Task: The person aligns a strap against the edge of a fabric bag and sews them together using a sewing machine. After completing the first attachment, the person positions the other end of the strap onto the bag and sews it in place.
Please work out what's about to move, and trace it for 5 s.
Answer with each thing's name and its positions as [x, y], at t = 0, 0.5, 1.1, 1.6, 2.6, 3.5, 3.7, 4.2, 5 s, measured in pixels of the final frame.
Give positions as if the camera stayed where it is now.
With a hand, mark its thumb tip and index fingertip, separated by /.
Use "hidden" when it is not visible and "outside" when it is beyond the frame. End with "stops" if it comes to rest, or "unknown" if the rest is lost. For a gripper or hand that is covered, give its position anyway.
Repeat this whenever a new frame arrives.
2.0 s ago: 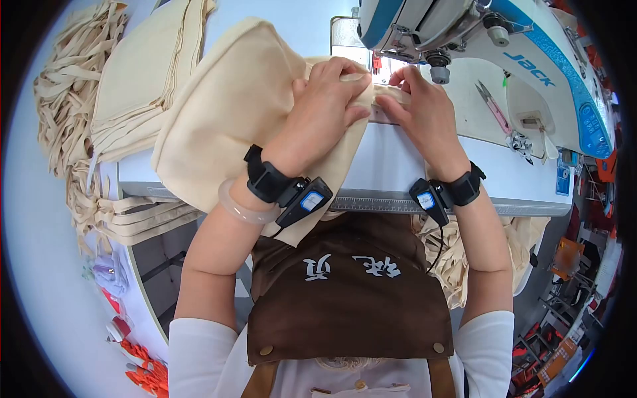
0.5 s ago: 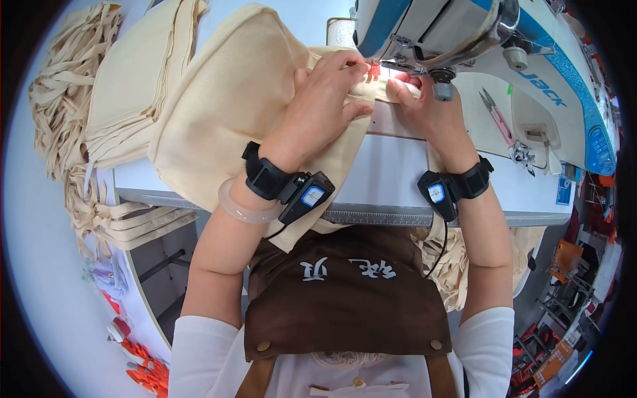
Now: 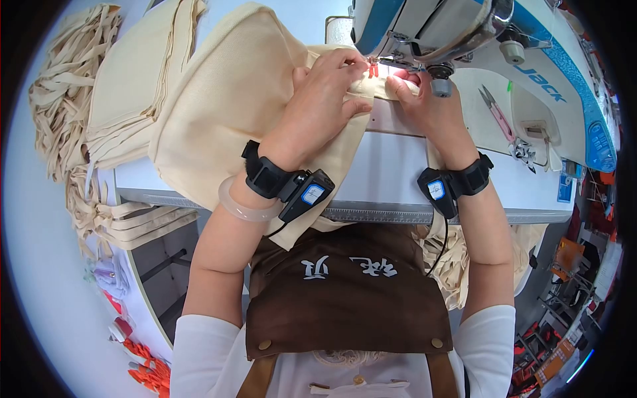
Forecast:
cream fabric bag: [239, 107] [241, 104] [244, 102] [243, 103] [250, 109] [255, 103] [254, 103] [254, 102] [251, 99]
cream fabric strap: [388, 90] [386, 90] [385, 87] [385, 88] [388, 77] [430, 134] stops
left hand: [369, 109]/[364, 71] [361, 104]/[367, 86] [360, 100]/[362, 91] [362, 99]/[362, 90] [369, 94]/[359, 85] [368, 85]/[362, 69] [368, 84]/[365, 67] [369, 80]/[367, 60] [368, 81]/[362, 57]
right hand: [385, 83]/[409, 88] [385, 81]/[408, 86] [384, 84]/[403, 79] [385, 81]/[408, 85] [387, 78]/[403, 79] stops

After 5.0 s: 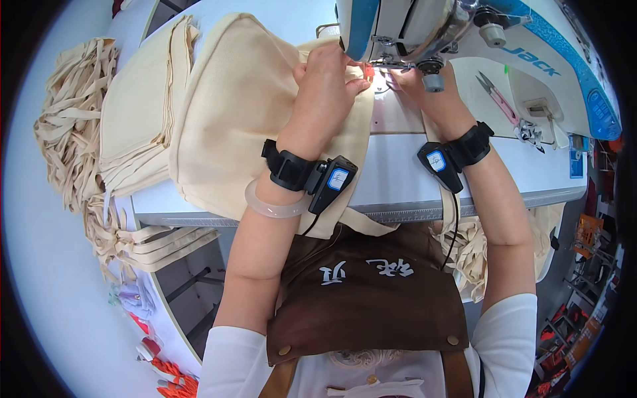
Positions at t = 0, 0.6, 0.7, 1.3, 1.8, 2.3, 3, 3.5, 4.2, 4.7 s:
cream fabric bag: [255, 117] [259, 142] [260, 148] [255, 313] [313, 278] [325, 277] [282, 222] [258, 175] [259, 170] [258, 161]
cream fabric strap: [430, 127] [378, 114] [379, 114] [337, 269] [421, 211] [427, 266] hidden hidden [394, 142] [383, 139]
left hand: [365, 85]/[356, 62] [342, 255]/[357, 233] [320, 252]/[346, 239] [269, 283]/[294, 259] [360, 216]/[347, 210] [362, 216]/[348, 213] [265, 152]/[290, 129] [347, 326]/[347, 276] [356, 171]/[369, 139] [351, 157]/[370, 131]
right hand: [384, 78]/[400, 74] [384, 114]/[401, 109] [384, 114]/[400, 107] [367, 277]/[350, 266] [423, 246]/[419, 253] [378, 244]/[379, 226] [363, 175]/[375, 174] [367, 130]/[376, 128] [409, 140]/[404, 139] [396, 155]/[396, 143]

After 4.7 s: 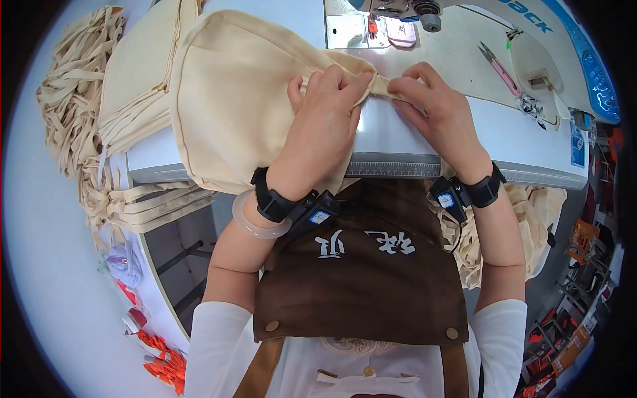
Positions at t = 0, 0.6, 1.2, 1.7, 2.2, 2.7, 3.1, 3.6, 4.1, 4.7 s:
cream fabric bag: [257, 101] [257, 100] [260, 109] [261, 112] [261, 117] [260, 114] stops
cream fabric strap: [384, 87] [380, 84] [394, 99] [415, 122] [397, 103] [391, 100] [391, 96] [389, 94] [392, 87] [403, 89]
left hand: [351, 103]/[371, 78] [359, 100]/[372, 75] [359, 114]/[370, 85] [358, 132]/[364, 99] [357, 128]/[358, 110] [365, 115]/[371, 99] [365, 118]/[379, 96] [366, 116]/[374, 98] [367, 111]/[372, 92] [370, 115]/[372, 91]
right hand: [397, 104]/[397, 91] [395, 96]/[398, 92] [404, 87]/[404, 85] [373, 73]/[379, 67] [378, 69]/[388, 69] [394, 100]/[401, 79] [414, 103]/[407, 92] [396, 95]/[408, 92] [403, 80]/[401, 79] [397, 95]/[400, 84]

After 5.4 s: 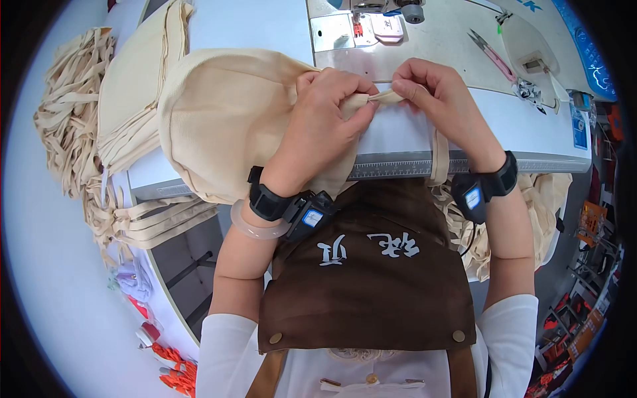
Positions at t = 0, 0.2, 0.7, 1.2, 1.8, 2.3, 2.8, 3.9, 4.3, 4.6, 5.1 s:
cream fabric strap: [388, 97] [382, 102] [372, 97] [378, 100] [376, 100] [374, 105] [376, 102] stops
left hand: [372, 109]/[369, 93] [370, 106]/[364, 94] [371, 103]/[364, 96] [373, 106]/[373, 96] [372, 105]/[362, 80] [372, 109]/[365, 86] [367, 110]/[368, 95] [370, 106]/[380, 97] [363, 115]/[368, 96] [363, 127]/[370, 108] [359, 131]/[380, 110]
right hand: [394, 87]/[398, 93] [396, 102]/[399, 94] [397, 110]/[394, 97] [397, 119]/[392, 106] [389, 104]/[392, 98] [389, 111]/[393, 104] [392, 110]/[394, 101] [388, 111]/[392, 99] [399, 119]/[393, 107] [399, 125]/[391, 113] [399, 118]/[393, 110]

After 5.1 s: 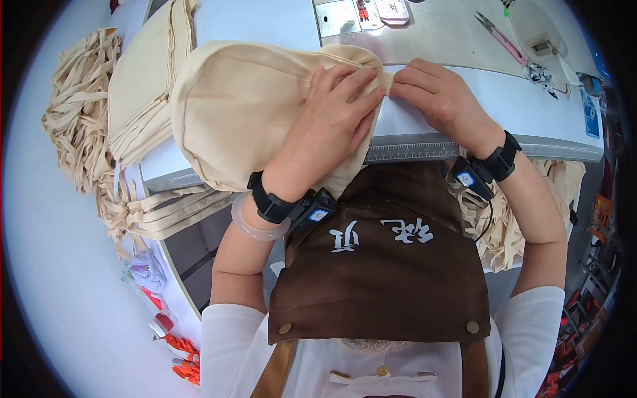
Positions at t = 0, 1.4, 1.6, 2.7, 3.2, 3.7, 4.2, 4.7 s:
cream fabric bag: [261, 115] [269, 118] [266, 112] [268, 115] [255, 85] [255, 73] stops
cream fabric strap: [387, 81] [400, 90] [400, 88] [407, 84] [389, 35] [396, 24] [389, 27] [387, 26]
left hand: [368, 114]/[388, 91] [374, 105]/[381, 89] [372, 101]/[380, 90] [376, 93]/[372, 87] [352, 54]/[357, 41] [358, 38]/[359, 28] stops
right hand: [409, 100]/[401, 92] [385, 51]/[387, 47] [397, 57]/[403, 54] [397, 88]/[404, 76] [376, 43]/[388, 25] [379, 31]/[398, 24] [381, 25]/[407, 26] [380, 21]/[405, 26]

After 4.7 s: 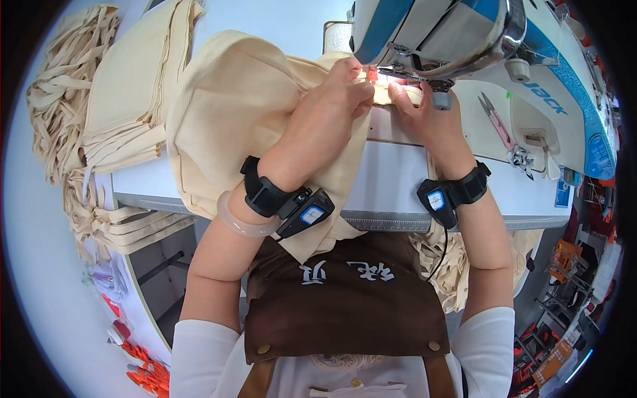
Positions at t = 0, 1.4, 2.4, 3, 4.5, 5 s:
cream fabric strap: [390, 94] [387, 94] [384, 85] [430, 148] [427, 142] [426, 143]
left hand: [358, 109]/[367, 99] [364, 106]/[362, 99] [368, 100]/[360, 88] [368, 94]/[363, 75] [362, 78]/[355, 61] [361, 79]/[356, 64]
right hand: [386, 88]/[408, 95] [387, 88]/[410, 94] [386, 89]/[409, 81] [389, 87]/[405, 88] [390, 85]/[399, 87] [391, 86]/[401, 86]

